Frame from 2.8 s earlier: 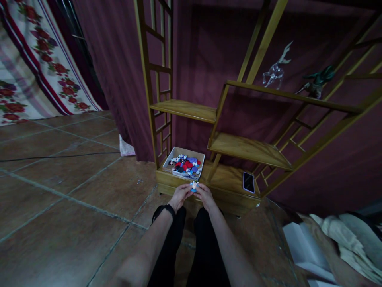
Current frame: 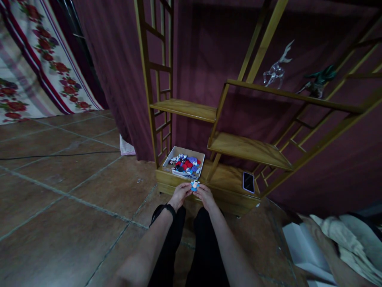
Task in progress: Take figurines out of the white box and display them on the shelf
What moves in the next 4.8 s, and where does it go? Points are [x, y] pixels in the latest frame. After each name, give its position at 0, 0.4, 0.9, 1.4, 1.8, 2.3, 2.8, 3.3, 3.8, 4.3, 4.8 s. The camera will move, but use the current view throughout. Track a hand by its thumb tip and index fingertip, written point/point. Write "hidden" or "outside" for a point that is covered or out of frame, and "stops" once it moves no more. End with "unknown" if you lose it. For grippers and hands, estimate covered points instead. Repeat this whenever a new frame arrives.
small white figurine with blue base: [195, 186] [194, 185] [195, 186] [195, 185] [195, 186] [195, 186] [200, 187] [203, 188] [203, 186] stops
left hand: [192, 186]/[191, 185] [192, 185]/[192, 185] [193, 186]/[193, 185] [193, 186]/[192, 185] [192, 187]/[192, 186] [194, 186]/[193, 186] [197, 188]/[197, 187] [200, 189]/[200, 187] [200, 187]/[198, 183] stops
right hand: [196, 187]/[195, 186] [197, 186]/[196, 185] [196, 187]/[195, 185] [197, 186]/[196, 185] [197, 187]/[196, 185] [198, 186]/[197, 185] [203, 188]/[201, 186] [207, 190]/[205, 188] [203, 187]/[203, 184] [201, 188]/[203, 182] [205, 185]/[204, 183]

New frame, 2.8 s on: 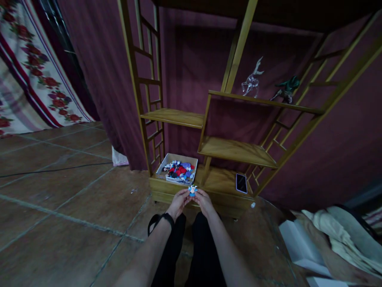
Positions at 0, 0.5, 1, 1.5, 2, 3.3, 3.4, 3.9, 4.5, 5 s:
small white figurine with blue base: [192, 191] [196, 192] [195, 190] [194, 188] [197, 188] [197, 192] [199, 192] [209, 188] [212, 173] [213, 146]
left hand: [190, 192]/[190, 191] [193, 193]/[193, 192] [193, 191]/[191, 188] [192, 192]/[191, 187] [194, 191]/[193, 188] [196, 195]/[197, 188] [196, 195]/[197, 189] [195, 190]/[196, 187] [194, 189]/[195, 186] [189, 187]/[190, 184]
right hand: [195, 192]/[194, 190] [199, 193]/[197, 191] [196, 191]/[195, 189] [193, 192]/[195, 186] [198, 189]/[197, 187] [198, 192]/[199, 190] [198, 192]/[199, 190] [208, 188]/[209, 186] [212, 174]/[213, 171] [211, 147]/[213, 145]

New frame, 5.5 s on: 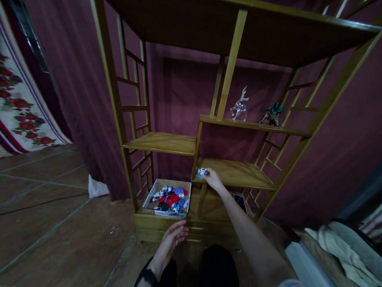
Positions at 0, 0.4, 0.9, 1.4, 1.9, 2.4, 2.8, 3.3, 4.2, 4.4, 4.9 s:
left hand: [183, 227]/[185, 222] [184, 227]/[186, 222] [180, 227]/[183, 222] [169, 206]/[169, 202] [159, 190]/[158, 188] [164, 205]/[165, 202] [165, 207]/[166, 204] [157, 201]/[159, 198] [162, 195]/[162, 193] [151, 201]/[156, 198] [157, 199]/[159, 198]
right hand: [202, 175]/[202, 172] [202, 175]/[202, 172] [203, 174]/[205, 167] [193, 214]/[187, 211] [184, 201]/[180, 200] [182, 212]/[177, 210] [180, 212]/[178, 212] [179, 209]/[177, 211] [175, 200]/[174, 201] [177, 198]/[176, 198] [172, 204]/[172, 203]

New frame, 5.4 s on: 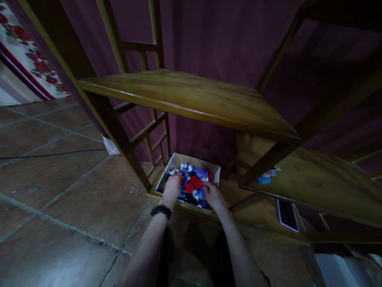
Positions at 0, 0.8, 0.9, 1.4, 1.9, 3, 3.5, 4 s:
small white figurine with blue base: hidden hidden hidden hidden [217, 181] [210, 183] [209, 182] [212, 184]
left hand: [181, 181]/[183, 179] [181, 189]/[180, 186] [180, 191]/[180, 187] [181, 184]/[180, 185] [200, 186]/[203, 184] [205, 181]/[204, 177] [199, 180]/[198, 177] [176, 185]/[177, 185]
right hand: [205, 188]/[201, 185] [203, 195]/[201, 185] [203, 196]/[200, 187] [202, 197]/[198, 188] [215, 183]/[214, 176] [214, 181]/[212, 178] [213, 179]/[212, 179] [216, 180]/[215, 179]

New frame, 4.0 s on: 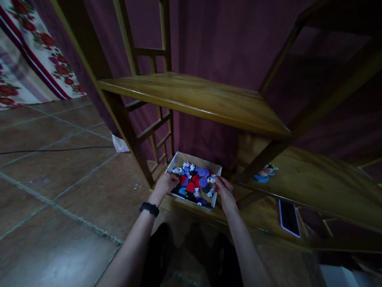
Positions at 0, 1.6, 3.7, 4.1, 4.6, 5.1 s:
small white figurine with blue base: [213, 182] [206, 179] [209, 180] [206, 181] stops
left hand: [178, 182]/[179, 181] [200, 186]/[202, 174] [207, 180]/[205, 178] [205, 182]/[201, 180] [202, 179]/[200, 177] [205, 179]/[203, 178]
right hand: [217, 178]/[215, 177] [213, 177]/[210, 177] [210, 181]/[209, 177] [208, 182]/[207, 178] stops

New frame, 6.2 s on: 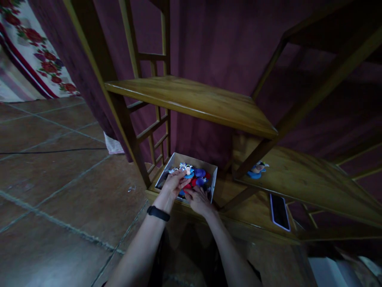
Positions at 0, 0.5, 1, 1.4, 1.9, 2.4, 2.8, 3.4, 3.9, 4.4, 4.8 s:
small white figurine with blue base: [189, 172] [189, 171] [189, 171] [191, 172] [195, 175] [200, 182] [198, 185] [209, 191] [210, 226] [226, 236] [224, 223]
left hand: [187, 172]/[186, 171] [188, 172]/[186, 170] [188, 171]/[187, 170] [189, 173]/[187, 172] [193, 176]/[191, 174] [199, 180]/[197, 177] [197, 186]/[194, 183] [207, 197]/[204, 187] [213, 242]/[211, 228] [221, 251]/[222, 234] [225, 235]/[224, 222]
right hand: [186, 195]/[184, 193] [184, 196]/[185, 196] [203, 190]/[199, 189] [207, 194]/[200, 192] [204, 184]/[203, 177] [202, 181]/[201, 178] [200, 185]/[198, 182] [213, 194]/[210, 187] [215, 231]/[212, 217] [226, 243]/[225, 228] [226, 228]/[225, 217]

